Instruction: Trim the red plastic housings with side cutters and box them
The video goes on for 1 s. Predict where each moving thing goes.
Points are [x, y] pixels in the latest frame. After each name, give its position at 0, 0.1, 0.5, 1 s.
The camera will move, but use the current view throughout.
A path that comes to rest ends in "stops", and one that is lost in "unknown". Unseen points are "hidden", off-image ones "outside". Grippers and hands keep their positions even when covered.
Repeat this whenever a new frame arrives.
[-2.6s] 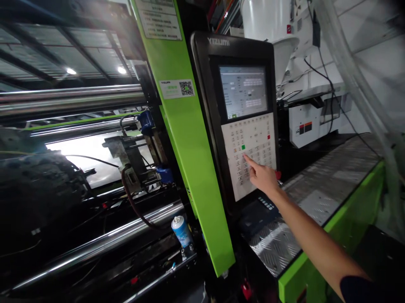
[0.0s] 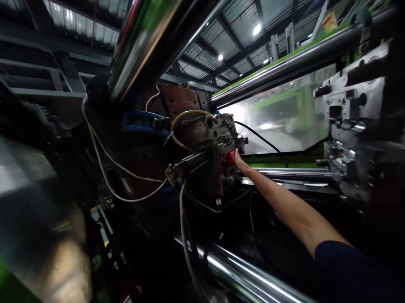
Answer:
red plastic housing: [232, 156] [232, 155] [216, 209] hidden

